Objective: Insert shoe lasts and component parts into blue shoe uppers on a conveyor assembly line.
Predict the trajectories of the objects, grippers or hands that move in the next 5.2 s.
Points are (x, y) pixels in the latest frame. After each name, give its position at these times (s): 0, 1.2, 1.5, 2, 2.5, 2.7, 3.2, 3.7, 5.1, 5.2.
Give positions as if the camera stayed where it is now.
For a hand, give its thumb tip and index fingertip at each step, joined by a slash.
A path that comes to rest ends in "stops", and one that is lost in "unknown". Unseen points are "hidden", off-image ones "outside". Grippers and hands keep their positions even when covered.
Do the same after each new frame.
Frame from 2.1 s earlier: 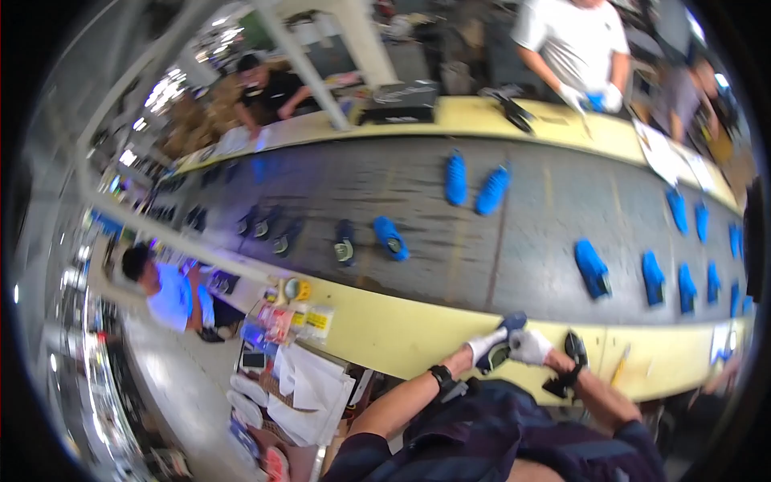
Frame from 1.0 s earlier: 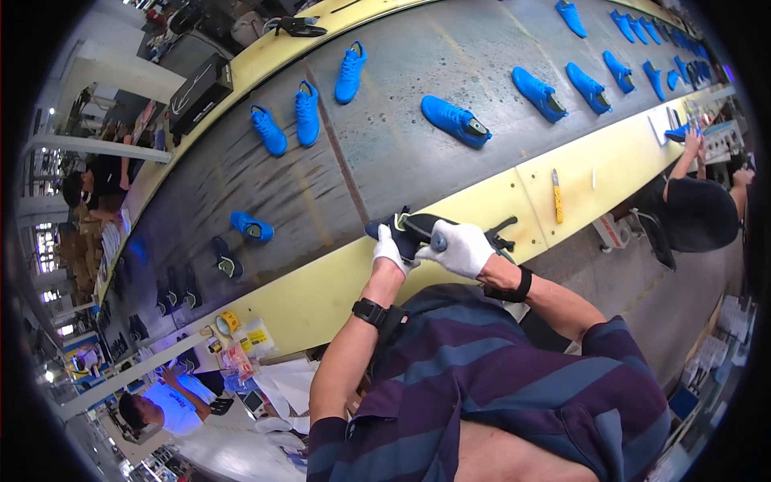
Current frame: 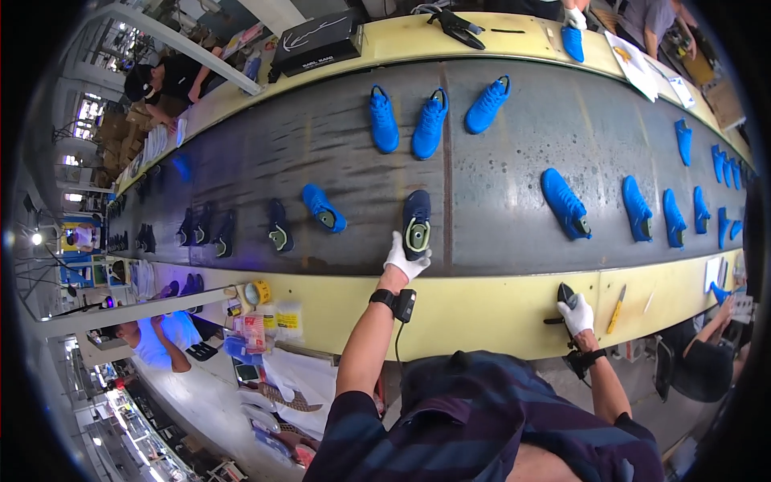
black handheld ironing tool: (575, 321) (597, 334) stops
blue shoe upper on a last: (565, 204) (572, 216) (548, 212) (527, 268) (495, 282) (484, 291) (481, 300) (504, 307) (505, 319) (512, 318)
left hand: (393, 230)/(420, 235) (358, 266)/(336, 254) (415, 305)/(403, 296) (543, 303)/(532, 266) (501, 300)/(533, 301) (492, 317)/(534, 317) (488, 331)/(540, 331) (506, 311)/(530, 326) (504, 308)/(507, 315) (512, 309)/(517, 318)
right hand: (560, 305)/(571, 303) (584, 243)/(594, 226) (556, 219)/(556, 215) (568, 321)/(554, 279) (546, 395)/(563, 339) (565, 388)/(559, 371) (557, 389)/(550, 378) (554, 380)/(562, 364) (531, 339)/(527, 329) (536, 341)/(532, 330)

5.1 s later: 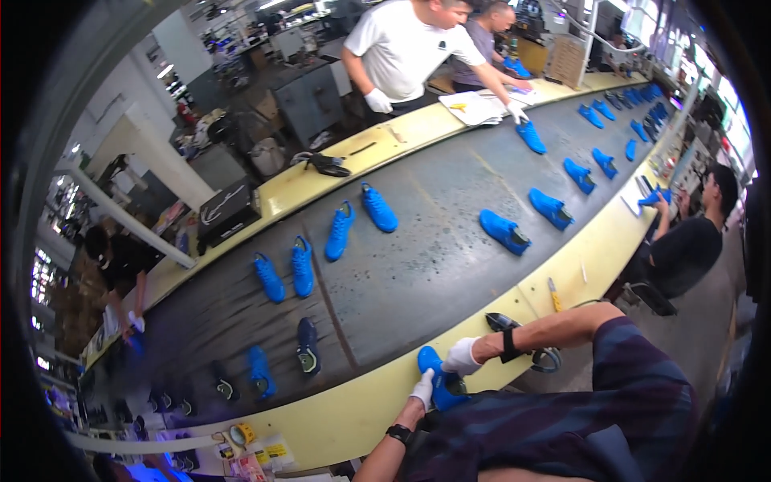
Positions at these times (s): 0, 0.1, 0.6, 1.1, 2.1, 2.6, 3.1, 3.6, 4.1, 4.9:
blue shoe upper on a last: (442, 378) (447, 374) (440, 367) (439, 377) (443, 382) (432, 380) (440, 376) (448, 372) (442, 377) (457, 348)
left hand: (431, 370)/(442, 375) (436, 366)/(450, 371) (446, 320)/(446, 318) (432, 335)/(431, 333) (429, 340)/(427, 337) (404, 338)/(409, 335) (415, 333)/(419, 332) (433, 329)/(436, 329) (408, 335)/(424, 336) (447, 363)/(437, 352)
right hand: (461, 375)/(453, 371) (466, 374)/(458, 369) (460, 389)/(448, 386) (472, 395)/(467, 393) (475, 402)/(469, 397) (481, 386)/(479, 378) (470, 399)/(470, 388) (478, 395)/(469, 389) (487, 379)/(480, 372) (475, 374)/(464, 353)

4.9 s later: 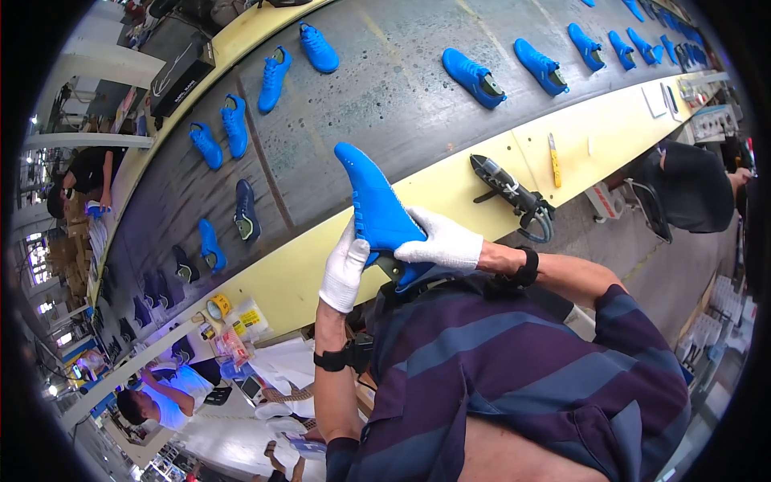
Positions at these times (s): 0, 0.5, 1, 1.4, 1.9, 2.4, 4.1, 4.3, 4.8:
black handheld ironing tool: (511, 192) (511, 192) (511, 192) (511, 187) (449, 203) (450, 203) (531, 172) (541, 165) (574, 156)
blue shoe upper on a last: (381, 214) (390, 208) (398, 197) (406, 195) (417, 188) (418, 190) (422, 186) (424, 180) (463, 139)
left hand: (358, 238)/(363, 215) (403, 255)/(374, 205) (394, 222)/(389, 215) (402, 222)/(396, 216) (416, 218)/(409, 213) (414, 221)/(408, 216) (421, 210)/(412, 206) (422, 200)/(423, 202) (462, 201)/(448, 191)
right hand: (396, 257)/(396, 220) (410, 257)/(406, 207) (416, 238)/(415, 217) (484, 167)/(492, 159) (416, 200)/(433, 194) (413, 200)/(430, 193) (497, 159)/(506, 155) (501, 152)/(510, 138) (470, 128)/(460, 118)

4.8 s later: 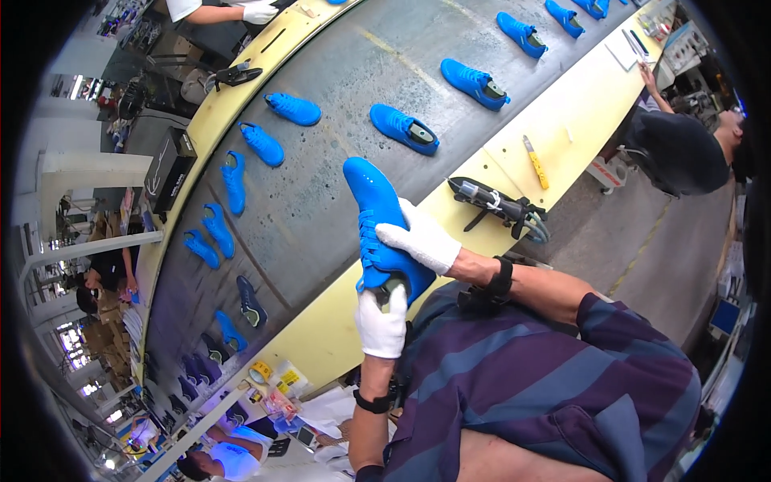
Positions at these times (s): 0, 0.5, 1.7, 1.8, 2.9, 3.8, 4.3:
black handheld ironing tool: (496, 204) (496, 204) (496, 204) (496, 204) (493, 221) (501, 200) (506, 199)
blue shoe upper on a last: (384, 231) (379, 266) (388, 266) (392, 267) (416, 252) (322, 254) (285, 246)
blue shoe upper on a last: (404, 129) (404, 129) (404, 129) (404, 129) (404, 129) (404, 129) (377, 142)
left hand: (397, 287)/(387, 278) (335, 268)/(372, 237) (365, 250)/(393, 237) (367, 252)/(392, 239) (385, 235)/(413, 232) (303, 266)/(333, 250) (290, 284)/(307, 267)
right hand: (376, 234)/(379, 207) (387, 240)/(377, 229) (406, 289)/(416, 264) (404, 289)/(419, 269) (454, 247)/(462, 227) (466, 200)/(475, 189) (408, 162)/(413, 142)

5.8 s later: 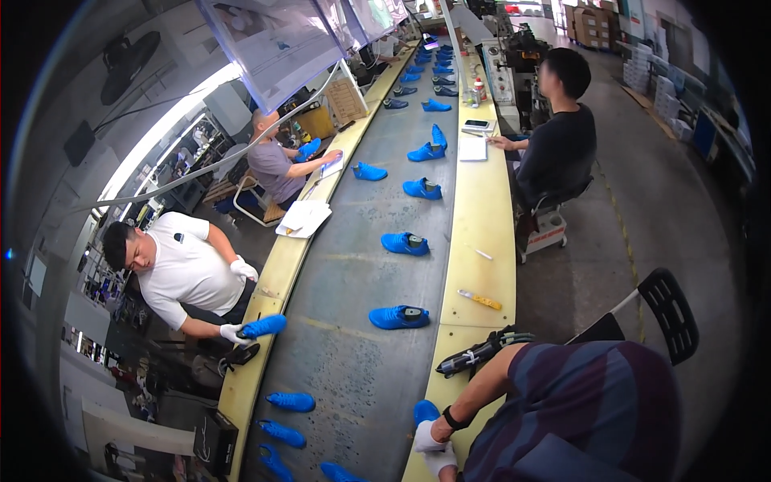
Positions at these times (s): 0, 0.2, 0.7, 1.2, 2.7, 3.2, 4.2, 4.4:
blue shoe upper on a last: (426, 418) (427, 418) (433, 419) (433, 421) (425, 457) (420, 460) (431, 453) (427, 456)
left hand: (452, 443)/(433, 441) (450, 441)/(440, 443) (448, 443)/(435, 446) (444, 446)/(428, 449) (381, 472)/(406, 441) (387, 462)/(403, 440) (389, 449)/(394, 436) (382, 454)/(391, 438)
right hand: (430, 448)/(428, 446) (435, 451)/(430, 447) (444, 448)/(446, 444) (437, 448)/(437, 443) (460, 452)/(451, 455) (466, 464)/(455, 465) (474, 451)/(467, 452) (467, 455)/(463, 451)

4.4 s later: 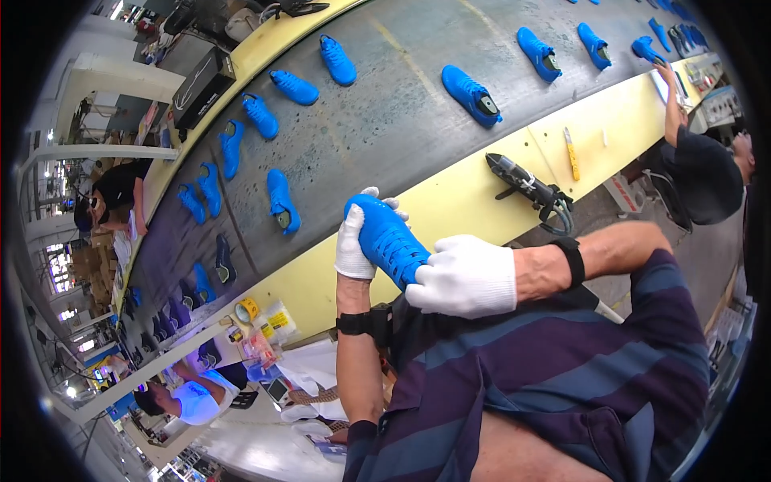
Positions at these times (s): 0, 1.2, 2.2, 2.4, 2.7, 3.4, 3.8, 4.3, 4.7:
blue shoe upper on a last: (390, 245) (410, 236) (419, 233) (422, 231) (419, 230) (433, 229) (434, 226) (446, 215) (448, 217)
left hand: (355, 206)/(376, 191) (373, 191)/(395, 180) (377, 188)/(400, 180) (376, 188)/(397, 180) (374, 188)/(395, 181) (396, 182)/(403, 179) (397, 177)/(408, 175) (416, 165)/(425, 167) (414, 170)/(431, 170)
right hand: (438, 296)/(439, 288) (445, 259)/(432, 245) (482, 275)/(463, 266) (486, 256)/(466, 240) (479, 262)/(451, 240) (490, 259)/(477, 243) (510, 228)/(496, 216) (496, 235)/(487, 225) (494, 249)/(490, 241)

